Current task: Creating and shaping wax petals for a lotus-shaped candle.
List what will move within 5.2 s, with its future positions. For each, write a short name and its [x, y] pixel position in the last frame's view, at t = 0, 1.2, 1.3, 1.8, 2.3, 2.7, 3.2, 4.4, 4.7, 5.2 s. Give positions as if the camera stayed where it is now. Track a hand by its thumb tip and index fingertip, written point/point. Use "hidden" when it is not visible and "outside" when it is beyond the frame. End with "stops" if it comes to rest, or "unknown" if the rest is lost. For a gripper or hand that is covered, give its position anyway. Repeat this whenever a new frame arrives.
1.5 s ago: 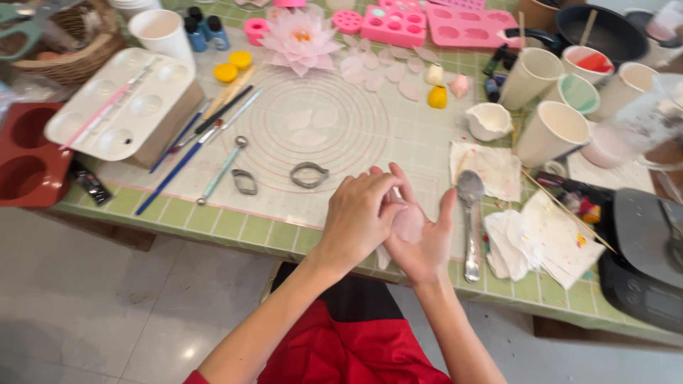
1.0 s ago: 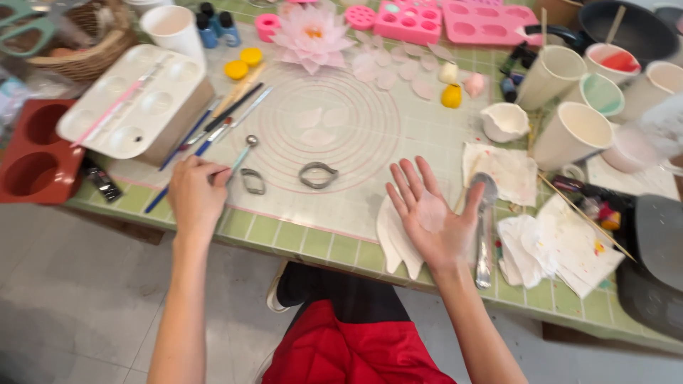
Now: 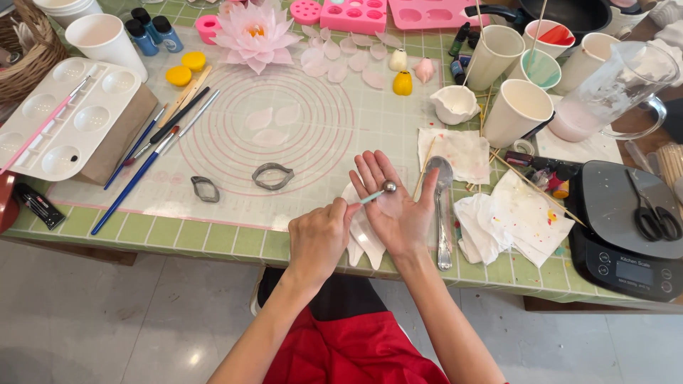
teal double-ended ball tool: [353, 206] [362, 217] [362, 225] [354, 213] [356, 207] [350, 200] [352, 217] [367, 224] [369, 227] [370, 237]
left hand: [357, 206]/[342, 217] [367, 220]/[357, 225] [366, 229]/[357, 231] [359, 216]/[346, 217] [354, 210]/[350, 220] [352, 204]/[343, 205] [353, 225]/[347, 226] [370, 230]/[366, 228] [370, 233]/[366, 233] [369, 246]/[368, 239]
right hand: [442, 169]/[375, 153] [453, 173]/[373, 153] [455, 173]/[375, 151] [453, 172]/[379, 151] [451, 172]/[382, 154] [448, 169]/[381, 154] [452, 171]/[383, 152] [456, 172]/[378, 151] [456, 172]/[379, 151] [443, 168]/[381, 152]

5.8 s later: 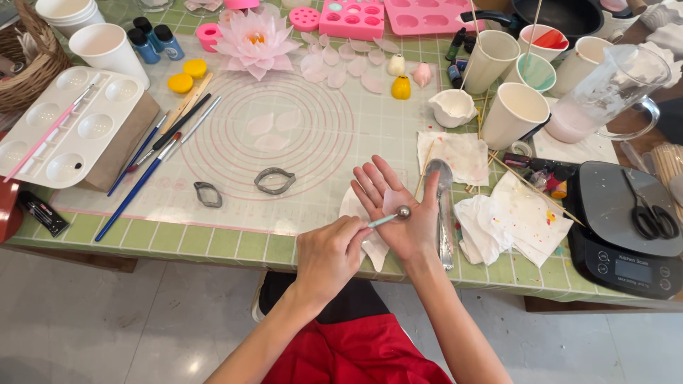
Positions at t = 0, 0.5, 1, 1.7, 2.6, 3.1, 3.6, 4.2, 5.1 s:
teal double-ended ball tool: [368, 225] [371, 225] [368, 226] [311, 209] [300, 217] stops
pale pink wax petal: [397, 205] [399, 208] [403, 210] [408, 211] [362, 203] [366, 205] [367, 206] [369, 208] [360, 209]
left hand: [369, 227]/[362, 229] [376, 228]/[368, 229] [367, 230]/[362, 229] [310, 212]/[305, 211] [355, 189]/[348, 194] [361, 192]/[355, 194] [363, 194]/[357, 197] [365, 197]/[359, 198] [350, 204]/[358, 192]
right hand: [443, 169]/[375, 157] [453, 175]/[372, 164] [435, 170]/[391, 160] [441, 173]/[400, 152] [395, 199]/[369, 187] [379, 205]/[376, 199] [380, 205]/[380, 193] [380, 203]/[378, 191] [369, 209]/[364, 199]

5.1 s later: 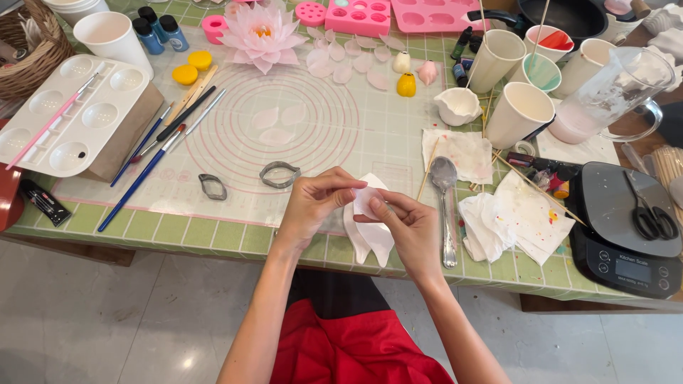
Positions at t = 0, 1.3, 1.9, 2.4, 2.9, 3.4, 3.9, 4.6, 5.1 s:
pale pink wax petal: [366, 203] [364, 205] [371, 199] [375, 195] [387, 185] [384, 185] [376, 166] [327, 71] [355, 82]
left hand: [356, 197]/[364, 186] [357, 191]/[361, 183] [369, 184]/[372, 181] [372, 178]/[375, 169] [383, 206]/[383, 209] [380, 200]/[373, 199] [374, 155]/[368, 144] [330, 64]/[331, 59] [351, 72]/[355, 65]
right hand: [375, 203]/[370, 193] [373, 209]/[367, 198] [381, 206]/[378, 195] [390, 200]/[390, 185] [396, 193]/[400, 174] [388, 193]/[387, 180] [381, 173]/[375, 162] [367, 135]/[368, 121] [367, 133]/[364, 120]

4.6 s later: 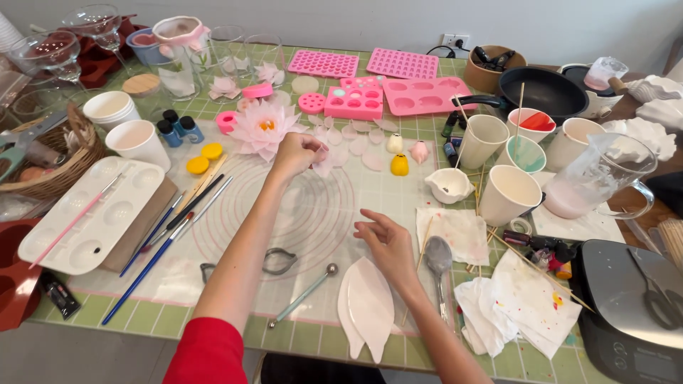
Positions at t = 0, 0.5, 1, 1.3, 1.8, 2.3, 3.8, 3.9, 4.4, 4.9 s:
pale pink wax petal: [322, 162] [350, 167] [339, 163] stops
pale pink wax petal: hidden hidden hidden hidden hidden [294, 197] [362, 328] stops
white silicone petal veiner, top half: [370, 307] [370, 307] [370, 307] [370, 307] [370, 307] [370, 307] [390, 261] [390, 262] [388, 268] [389, 269]
left hand: [325, 156]/[326, 151] [346, 158]/[350, 151] [306, 158]/[306, 148] [267, 199]/[272, 192] [293, 192]/[298, 186] [288, 197]/[297, 194] [364, 326]/[369, 323] [362, 323]/[366, 318] [363, 317]/[364, 310] [361, 315]/[368, 304]
right hand: [361, 228]/[362, 212] [361, 227]/[358, 212] [365, 224]/[358, 216] [379, 209]/[373, 202] [377, 299]/[373, 289] [377, 303]/[373, 293] [416, 264]/[407, 263] [415, 266]/[407, 264] [412, 275]/[405, 270] [413, 281]/[405, 274]

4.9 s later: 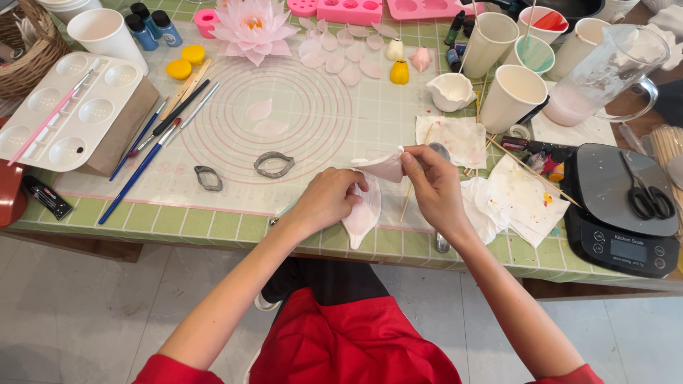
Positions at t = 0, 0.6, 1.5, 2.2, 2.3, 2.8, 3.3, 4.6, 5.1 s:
white silicone petal veiner, top half: [382, 165] [370, 179] [362, 191] [361, 196] [361, 195] [361, 193] stops
white silicone petal veiner, bottom half: [362, 214] [362, 214] [358, 227] [356, 227] hidden hidden hidden [365, 222] [363, 223]
left hand: [355, 199]/[362, 191] [357, 234]/[357, 222] [340, 223]/[346, 206] [341, 225]/[343, 213] [341, 229]/[343, 216] [353, 250]/[354, 236] [355, 240]/[354, 232] [346, 219]/[351, 214] [348, 211]/[351, 210]
right hand: [405, 159]/[398, 156] [398, 195]/[394, 187] [374, 228]/[367, 216] [366, 243]/[365, 229] [369, 243]/[365, 228] [383, 234]/[366, 220] [374, 242]/[365, 221] [378, 223]/[374, 207] [374, 230]/[369, 208]

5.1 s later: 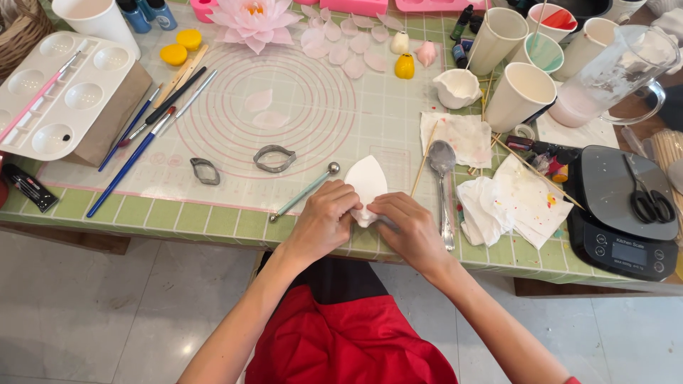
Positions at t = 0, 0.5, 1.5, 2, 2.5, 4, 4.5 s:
white silicone petal veiner, bottom half: [364, 222] [366, 217] [367, 210] [370, 211] [370, 207] [372, 203] [374, 200]
left hand: [350, 210]/[353, 209] [354, 212]/[357, 205] [351, 203]/[355, 199] [350, 205]/[365, 183] [360, 200]/[365, 189] [358, 196]/[361, 194] [374, 201]/[369, 191]
right hand: [376, 230]/[372, 208] [384, 219]/[375, 202] [385, 213]/[377, 195] [386, 206]/[376, 193] [383, 207]/[375, 183] [379, 204]/[374, 191] [388, 204]/[378, 190]

